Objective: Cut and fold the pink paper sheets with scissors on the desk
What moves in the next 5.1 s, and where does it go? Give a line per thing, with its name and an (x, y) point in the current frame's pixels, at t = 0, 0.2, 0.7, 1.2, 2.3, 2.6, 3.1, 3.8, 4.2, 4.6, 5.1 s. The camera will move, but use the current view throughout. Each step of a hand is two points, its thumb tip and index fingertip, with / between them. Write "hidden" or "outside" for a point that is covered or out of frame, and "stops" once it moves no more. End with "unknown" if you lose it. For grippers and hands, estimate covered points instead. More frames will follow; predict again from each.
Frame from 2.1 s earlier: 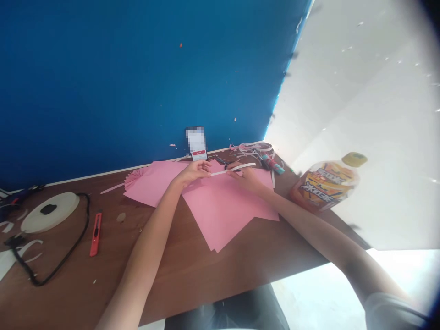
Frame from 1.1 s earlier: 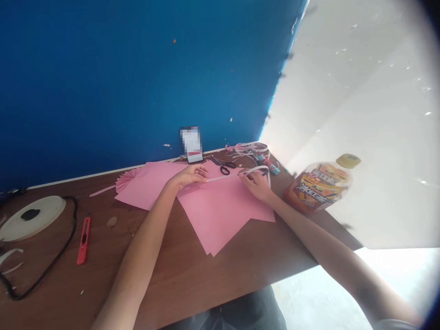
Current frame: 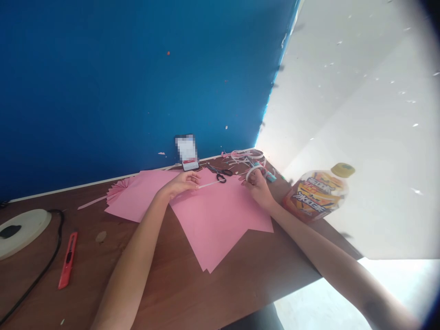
left hand: (199, 188)/(201, 179) (200, 187)/(201, 179) (200, 188)/(202, 179) (197, 189)/(200, 179) (196, 195)/(198, 185) stops
right hand: (245, 182)/(246, 174) (248, 183)/(247, 170) (247, 180)/(251, 176) (247, 176)/(251, 183) stops

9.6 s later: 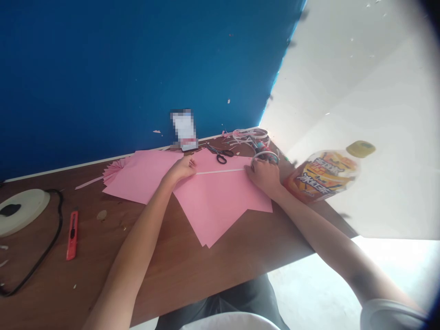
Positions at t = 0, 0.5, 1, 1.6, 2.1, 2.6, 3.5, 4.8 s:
thin white tape roll: (265, 159) (265, 160) (263, 160) (262, 160) (262, 160) (256, 162) (260, 159) (254, 160)
pink paper sheet: (224, 190) (224, 190) (224, 190) (224, 191) (219, 191) (202, 195) (223, 195) (204, 196)
left hand: (193, 174)/(196, 167) (194, 175)/(196, 170) (191, 174)/(193, 172) (192, 167)/(192, 167) (225, 170)/(224, 172) (205, 169)/(197, 174) (186, 189)/(192, 181) (171, 185)/(174, 184)
right hand: (248, 166)/(254, 167) (248, 166)/(253, 167) (248, 166)/(253, 169) (245, 163)/(250, 170) (247, 164)/(244, 167) (240, 168)/(246, 176) (249, 156)/(246, 165) (243, 165)/(237, 166)

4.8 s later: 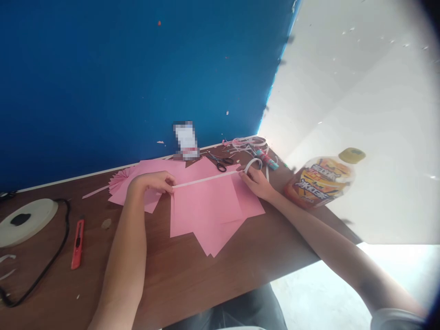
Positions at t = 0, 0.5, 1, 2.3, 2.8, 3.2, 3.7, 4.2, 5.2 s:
thin white tape roll: (254, 168) (253, 172) (250, 172) (247, 170) (239, 176) (240, 176) (240, 178) (234, 174) (218, 164)
pink paper sheet: (206, 204) (208, 204) (208, 212) (206, 214) (199, 207) (201, 206) (202, 206) (204, 207) (194, 195)
left hand: (174, 193)/(177, 191) (209, 175)/(210, 169) (233, 178)/(233, 180) (232, 181)/(232, 183) (227, 181)/(225, 184) (229, 182)/(225, 186) (228, 184)/(229, 186) (224, 179)/(223, 183) (205, 169)/(204, 174)
right hand: (243, 172)/(238, 174) (239, 177)/(236, 174) (238, 179)/(236, 175) (239, 179)/(233, 176) (236, 180)/(231, 177) (235, 182)/(233, 179) (233, 185)/(231, 184) (227, 180)/(225, 179) (210, 172)/(209, 173)

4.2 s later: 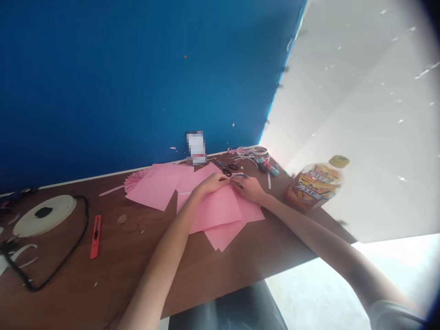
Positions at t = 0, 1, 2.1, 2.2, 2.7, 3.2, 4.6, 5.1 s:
thin white tape roll: (239, 177) (224, 168) (226, 168) (227, 168) (229, 169) (230, 168) hidden hidden
pink paper sheet: (211, 207) (202, 195) (203, 196) (202, 195) (204, 196) (204, 196) (218, 178) (216, 191)
left hand: (230, 181)/(229, 185) (213, 171)/(212, 177) (210, 169)/(210, 172) (209, 168)/(210, 171) (211, 171)/(211, 173) (212, 172)/(212, 172) (200, 166)/(202, 163) (201, 162)/(202, 163)
right hand: (233, 182)/(230, 182) (217, 175)/(216, 176) (221, 169)/(216, 169) (222, 171)/(215, 170) (223, 170)/(220, 165) (225, 171)/(223, 168) (237, 160)/(241, 147) (216, 170)/(217, 175)

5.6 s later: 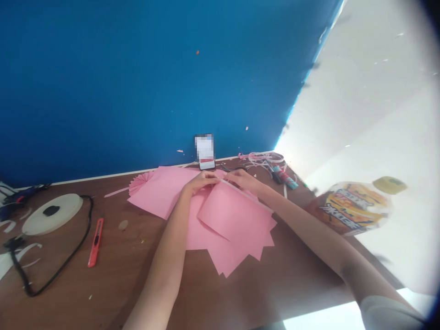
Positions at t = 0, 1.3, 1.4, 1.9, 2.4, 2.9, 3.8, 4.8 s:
pink paper sheet: (234, 213) (236, 219) (236, 219) (231, 220) (225, 218) stops
right hand: (224, 176)/(229, 186) (222, 183)/(224, 185) (223, 183)/(224, 184) (223, 182)/(225, 184) (225, 181)/(225, 182) (227, 182)/(225, 176) (229, 185)/(225, 175) (228, 186)/(223, 177)

